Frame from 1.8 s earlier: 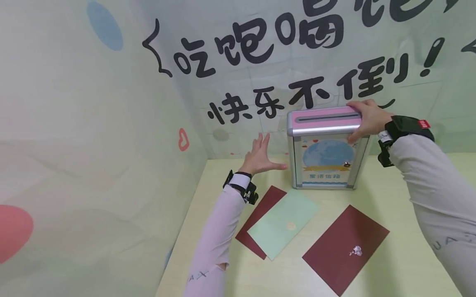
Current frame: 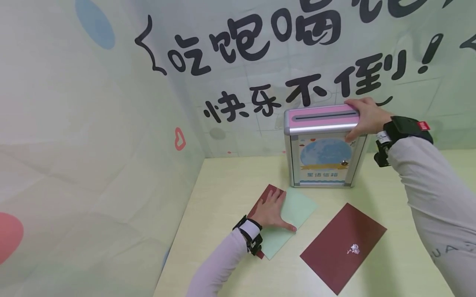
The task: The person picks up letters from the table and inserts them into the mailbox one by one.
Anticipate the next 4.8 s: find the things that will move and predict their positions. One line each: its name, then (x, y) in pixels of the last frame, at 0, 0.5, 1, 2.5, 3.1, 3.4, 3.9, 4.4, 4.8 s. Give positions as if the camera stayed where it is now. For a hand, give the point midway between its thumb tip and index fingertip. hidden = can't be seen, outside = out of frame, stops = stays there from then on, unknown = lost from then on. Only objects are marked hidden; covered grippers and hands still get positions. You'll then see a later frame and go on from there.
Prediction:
light green envelope: (287, 219) (287, 218) (284, 223) (247, 176) (238, 150) (234, 137) (230, 111) (241, 81) (266, 72)
left hand: (285, 206) (285, 211) (278, 204) (230, 163) (220, 141) (216, 131) (210, 105) (219, 80) (242, 70)

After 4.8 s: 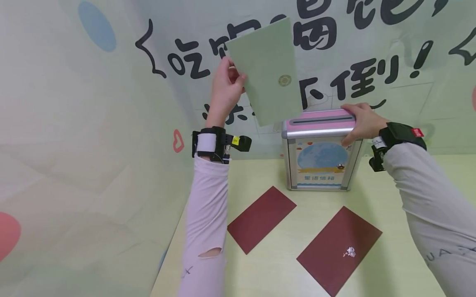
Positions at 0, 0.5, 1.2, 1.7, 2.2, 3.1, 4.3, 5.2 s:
light green envelope: (268, 73) (309, 72) (322, 82) (323, 98) (323, 110) hidden hidden hidden
left hand: (242, 73) (278, 71) (291, 78) (295, 92) (296, 104) (264, 108) unknown

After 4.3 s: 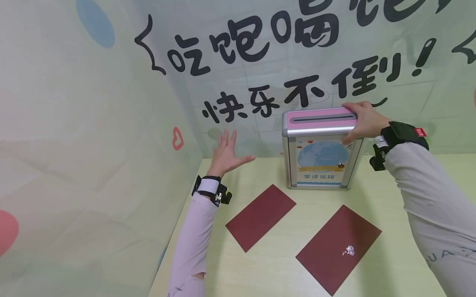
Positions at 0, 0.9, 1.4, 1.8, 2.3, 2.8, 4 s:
plain dark red envelope: (260, 217) (260, 217) (260, 217) (260, 217) (260, 217) (260, 217) (271, 208)

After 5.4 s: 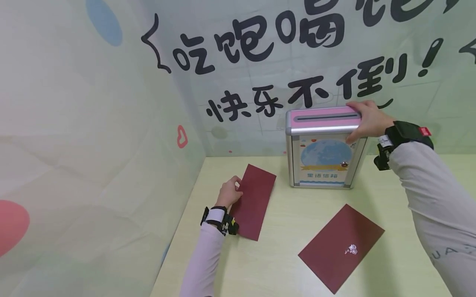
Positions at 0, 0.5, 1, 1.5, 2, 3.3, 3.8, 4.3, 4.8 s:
plain dark red envelope: (253, 201) (247, 185) (243, 168) (234, 143) (229, 119) (277, 65) (310, 63) (329, 68) (337, 76)
left hand: (239, 186) (231, 174) (226, 162) (217, 143) (213, 125) (253, 74) (279, 70) (295, 74) (304, 80)

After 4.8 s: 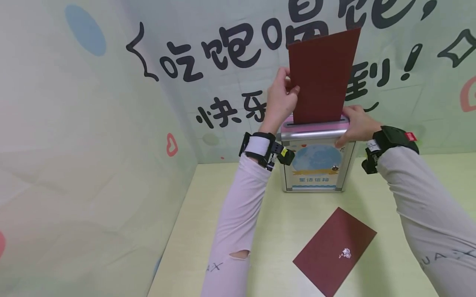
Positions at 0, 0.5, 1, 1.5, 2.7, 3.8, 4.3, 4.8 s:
plain dark red envelope: (322, 82) (322, 99) (324, 108) (321, 112) hidden hidden hidden hidden
left hand: (291, 86) (295, 98) (296, 106) (294, 113) (290, 131) stops
right hand: (328, 130) (329, 131) (329, 131) (329, 132) (327, 129) (344, 197) (330, 217) (332, 222)

